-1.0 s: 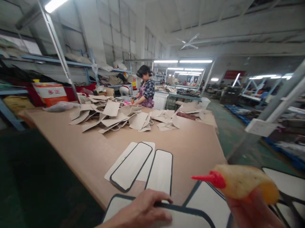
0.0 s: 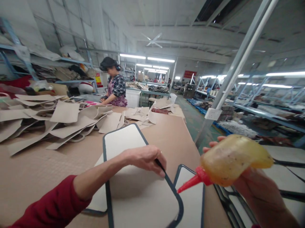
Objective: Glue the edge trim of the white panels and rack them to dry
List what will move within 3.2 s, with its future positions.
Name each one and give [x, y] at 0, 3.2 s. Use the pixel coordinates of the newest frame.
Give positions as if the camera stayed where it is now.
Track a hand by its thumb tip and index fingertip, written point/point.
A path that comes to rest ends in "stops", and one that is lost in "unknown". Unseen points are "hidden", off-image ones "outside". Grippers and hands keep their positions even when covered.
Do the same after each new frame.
yellow glue bottle with red nozzle: [231, 161] [226, 189]
white panel with dark edge trim: [138, 181] [116, 208]
left hand: [166, 182]/[162, 179] [145, 170]/[141, 171]
right hand: [243, 161]/[227, 141] [233, 195]/[233, 173]

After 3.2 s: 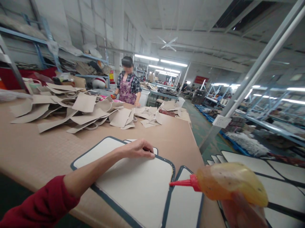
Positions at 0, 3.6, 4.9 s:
yellow glue bottle with red nozzle: [226, 182] [210, 182] [208, 186]
white panel with dark edge trim: [129, 184] [127, 186] [137, 182]
left hand: [155, 158]/[150, 160] [145, 147]/[140, 151] [147, 140]/[145, 144]
right hand: [232, 187]/[234, 172] [213, 185]/[218, 174] [208, 189]/[220, 179]

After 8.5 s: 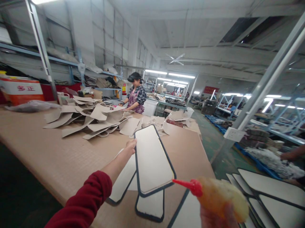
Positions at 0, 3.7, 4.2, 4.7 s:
white panel with dark edge trim: [152, 160] hidden outside hidden

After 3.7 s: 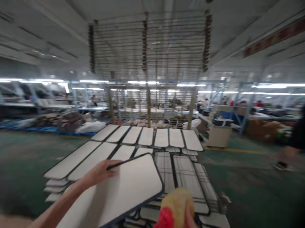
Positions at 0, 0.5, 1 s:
yellow glue bottle with red nozzle: hidden [173, 161] [160, 163]
white panel with dark edge trim: [117, 193] outside hidden
left hand: [122, 175]/[124, 169] outside/[84, 208] unknown

